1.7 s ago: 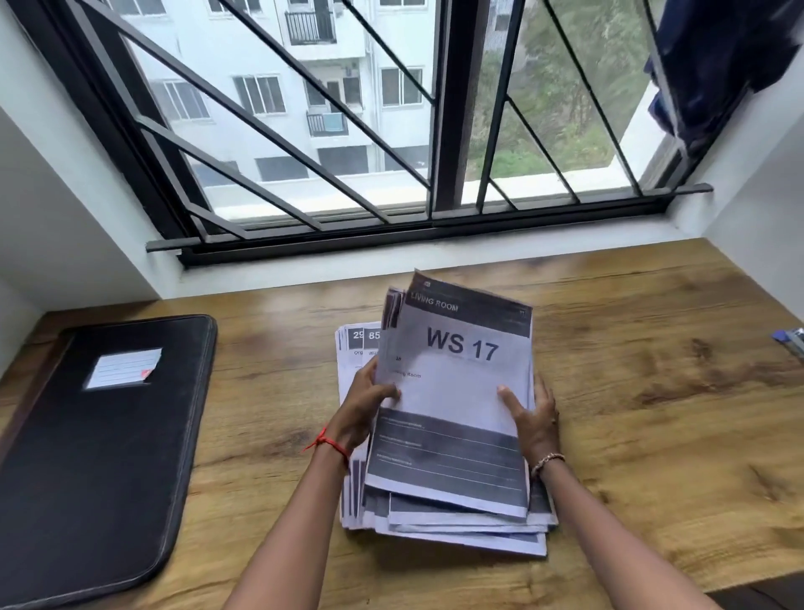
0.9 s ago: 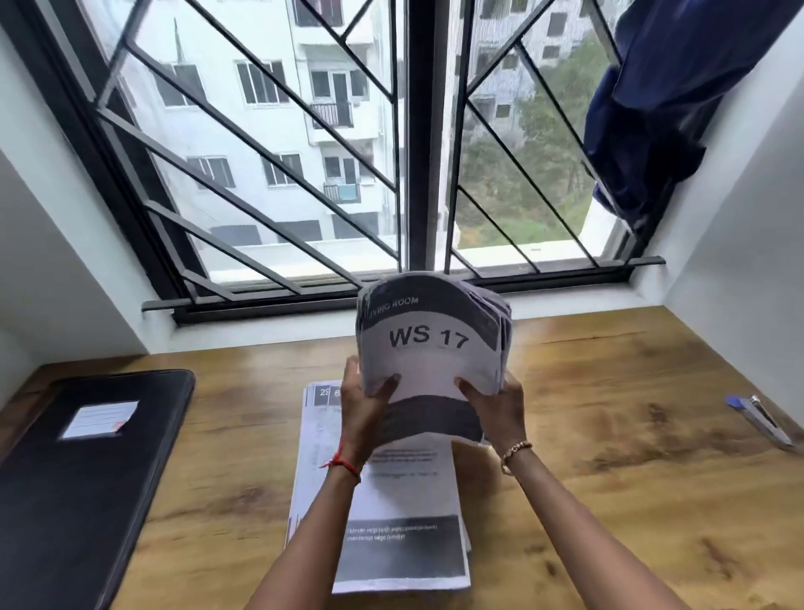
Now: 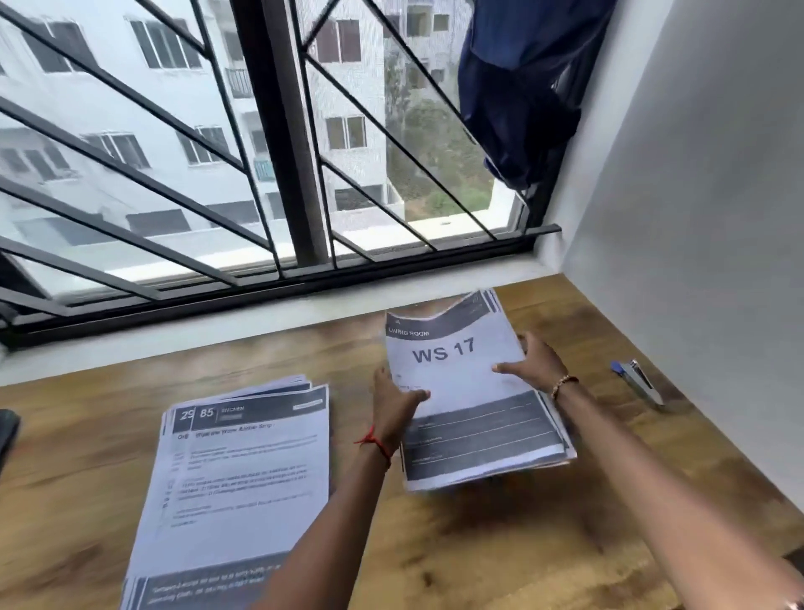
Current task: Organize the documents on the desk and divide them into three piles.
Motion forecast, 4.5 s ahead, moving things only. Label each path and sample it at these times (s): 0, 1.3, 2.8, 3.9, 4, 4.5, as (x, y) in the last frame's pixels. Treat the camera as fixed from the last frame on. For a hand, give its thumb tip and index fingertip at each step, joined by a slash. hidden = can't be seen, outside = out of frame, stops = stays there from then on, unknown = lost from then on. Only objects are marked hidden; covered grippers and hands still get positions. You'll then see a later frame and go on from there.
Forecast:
paper stack with WS 17 cover: (467, 387) (472, 398) (487, 416) (494, 410) stops
paper stack with 85 Kitchen top sheet: (236, 501) (236, 501) (236, 501) (243, 512) (243, 513) (291, 494)
left hand: (431, 397)/(412, 374) (435, 383)/(406, 355) (466, 433)/(433, 409) (190, 496)/(180, 478) (195, 507)/(175, 489) (208, 498)/(159, 494)
right hand: (492, 368)/(513, 340) (498, 356)/(513, 340) (536, 395)/(544, 389) (300, 457)/(333, 444) (304, 465)/(329, 449) (357, 461)/(350, 451)

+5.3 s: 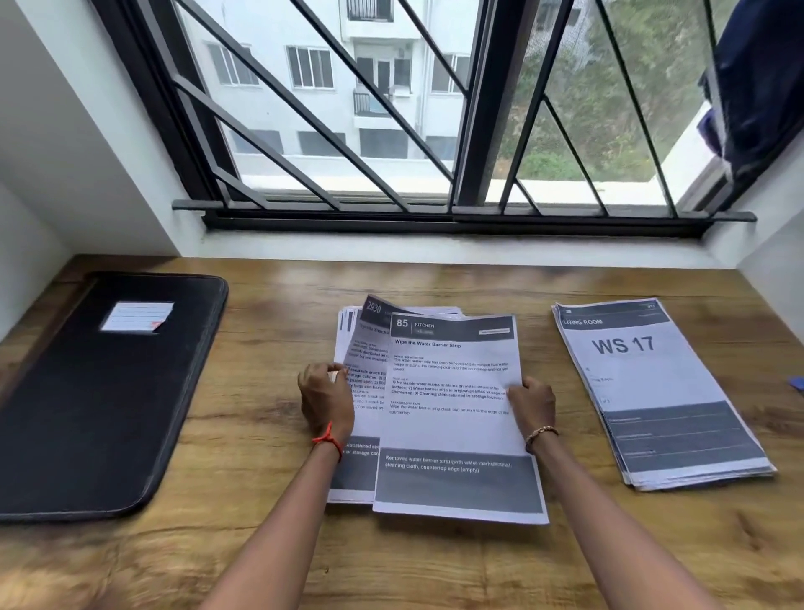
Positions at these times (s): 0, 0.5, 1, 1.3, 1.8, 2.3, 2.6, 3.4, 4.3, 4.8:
paper stack with 85 Kitchen top sheet: (456, 411) (455, 413) (461, 416) (460, 417) (452, 420) (441, 398) (436, 407) (444, 420) stops
left hand: (342, 372)/(343, 372) (406, 377)/(403, 357) (375, 377)/(339, 352) (376, 381)/(345, 361) (368, 374)/(335, 361) (394, 365)/(382, 350) (394, 381)/(389, 371) (389, 375)/(354, 340) (359, 319)/(359, 305) (365, 342)/(364, 336)
right hand: (510, 390)/(510, 400) (499, 384)/(503, 393) (513, 393)/(508, 390) (508, 384)/(505, 383) (499, 387)/(493, 380) (494, 372)/(488, 368) (485, 378)/(496, 358) (492, 408)/(509, 366) (493, 403)/(511, 367) (494, 399)/(513, 363)

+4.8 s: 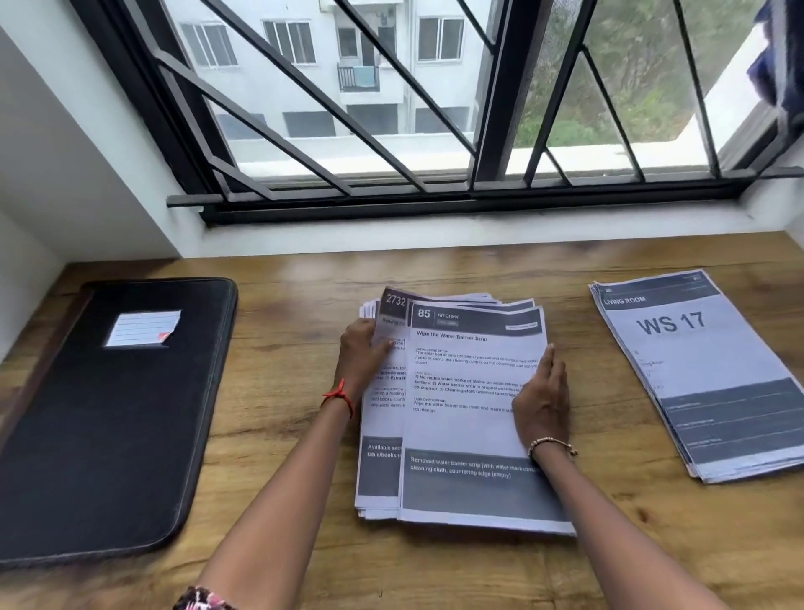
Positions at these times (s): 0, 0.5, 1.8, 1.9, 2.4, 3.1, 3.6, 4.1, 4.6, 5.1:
paper stack with 85 Kitchen top sheet: (479, 409) (479, 411) (476, 410) (477, 409) (478, 410) (485, 402) (491, 418) (490, 420) (490, 421) (474, 406)
left hand: (392, 340)/(391, 333) (387, 347)/(392, 342) (383, 336)/(383, 314) (384, 334)/(379, 305) (427, 352)/(405, 315) (441, 351)/(450, 323) (432, 359)/(423, 324) (426, 353)/(382, 306) (409, 347)/(402, 303) (418, 341)/(378, 300)
right hand: (536, 392)/(555, 352) (536, 392)/(554, 351) (535, 393)/(553, 354) (535, 392)/(552, 354) (537, 392)/(552, 360) (514, 339)/(540, 335) (532, 364)/(555, 345) (534, 362)/(555, 345) (531, 364)/(556, 343) (516, 350)/(533, 337)

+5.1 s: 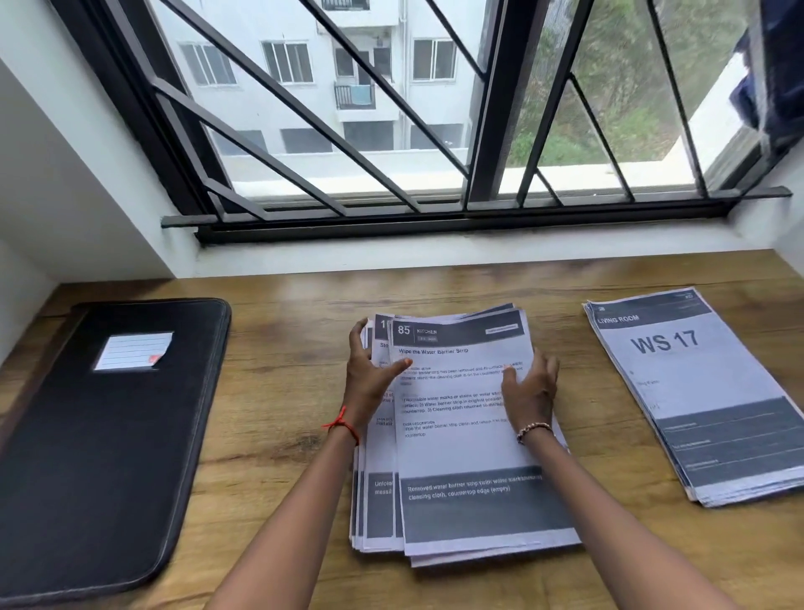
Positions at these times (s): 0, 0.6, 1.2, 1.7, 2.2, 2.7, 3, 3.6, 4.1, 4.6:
paper stack with 85 Kitchen top sheet: (470, 428) (464, 419) (484, 423) (495, 437) (495, 437) (488, 429) (478, 423) stops
left hand: (412, 362)/(372, 320) (435, 360)/(434, 331) (437, 353)/(427, 339) (399, 358)/(364, 319) (402, 361)/(383, 325) (390, 364)/(384, 321) (416, 360)/(379, 329) (445, 381)/(444, 370) (369, 352)/(358, 327) (370, 335)/(365, 338)
right hand: (511, 370)/(528, 357) (498, 343)/(524, 337) (514, 346)/(537, 365) (539, 365)/(553, 373) (538, 370)/(552, 375) (536, 370)/(552, 372) (527, 366)/(540, 369) (524, 358)/(539, 354) (520, 365)/(537, 358) (521, 366)/(536, 359)

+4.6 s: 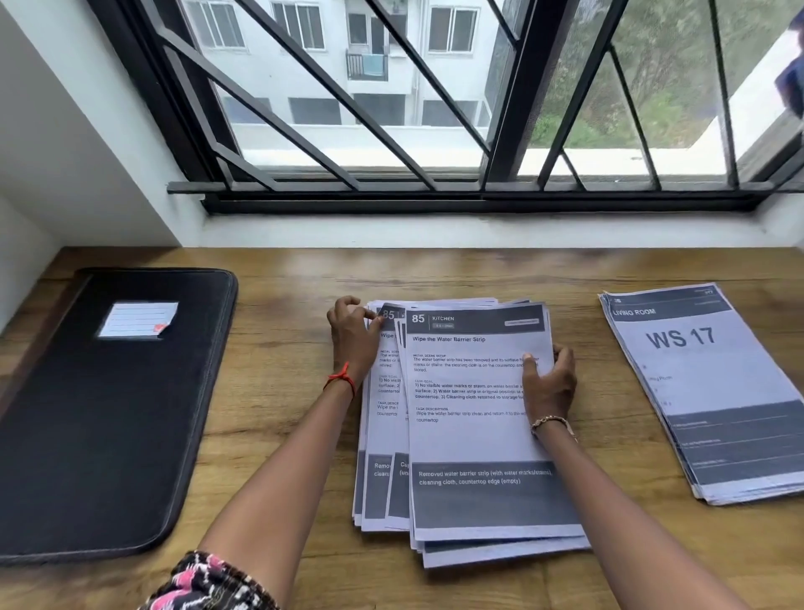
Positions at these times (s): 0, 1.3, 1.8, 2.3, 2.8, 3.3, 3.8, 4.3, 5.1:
left hand: (379, 315)/(374, 318) (385, 315)/(389, 307) (390, 340)/(386, 307) (393, 318)/(387, 309) (433, 371)/(435, 348) (382, 311)/(405, 317) (377, 333)/(373, 303) (378, 332)/(379, 310) (413, 365)/(404, 335)
right hand: (532, 355)/(548, 349) (523, 337)/(540, 342) (522, 338)/(538, 344) (521, 337)/(538, 347) (515, 338)/(530, 335) (513, 358)/(527, 340) stops

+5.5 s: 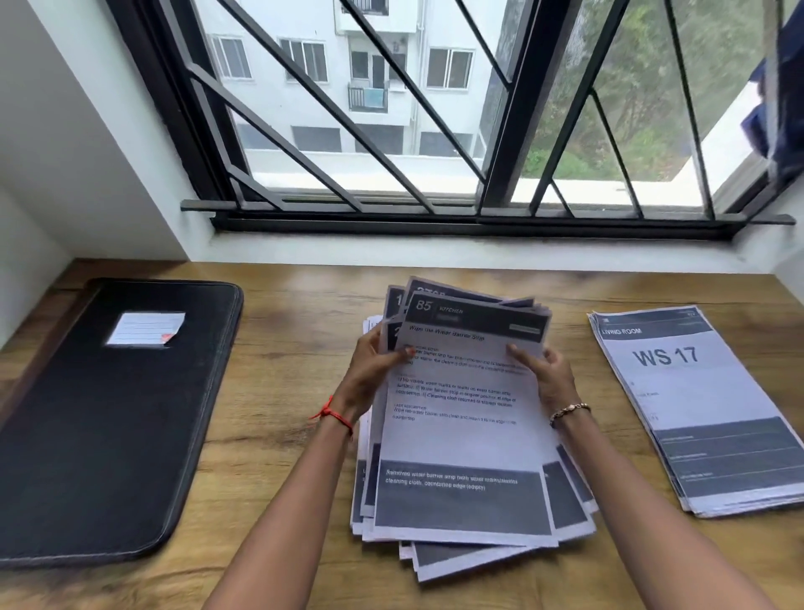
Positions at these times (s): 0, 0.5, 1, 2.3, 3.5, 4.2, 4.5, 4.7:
paper stack with 85 Kitchen top sheet: (467, 415) (472, 286) (461, 302) (376, 337) (303, 402) (312, 401) stops
paper stack with 3412 Living Room top sheet: hidden (451, 453) (451, 453) (451, 453) (498, 426) stops
left hand: (416, 354)/(413, 323) (427, 234)/(408, 197) (413, 307)/(403, 292) (324, 352)/(319, 322) (238, 408)/(232, 393) (318, 373)/(293, 347) (437, 388)/(438, 382) (436, 397)/(423, 378)
right hand: (503, 342)/(513, 342) (514, 261)/(536, 246) (485, 309)/(510, 297) (410, 343)/(419, 322) (395, 419)/(398, 406) (537, 373)/(561, 371) (543, 384)/(560, 382) (551, 387)/(558, 377)

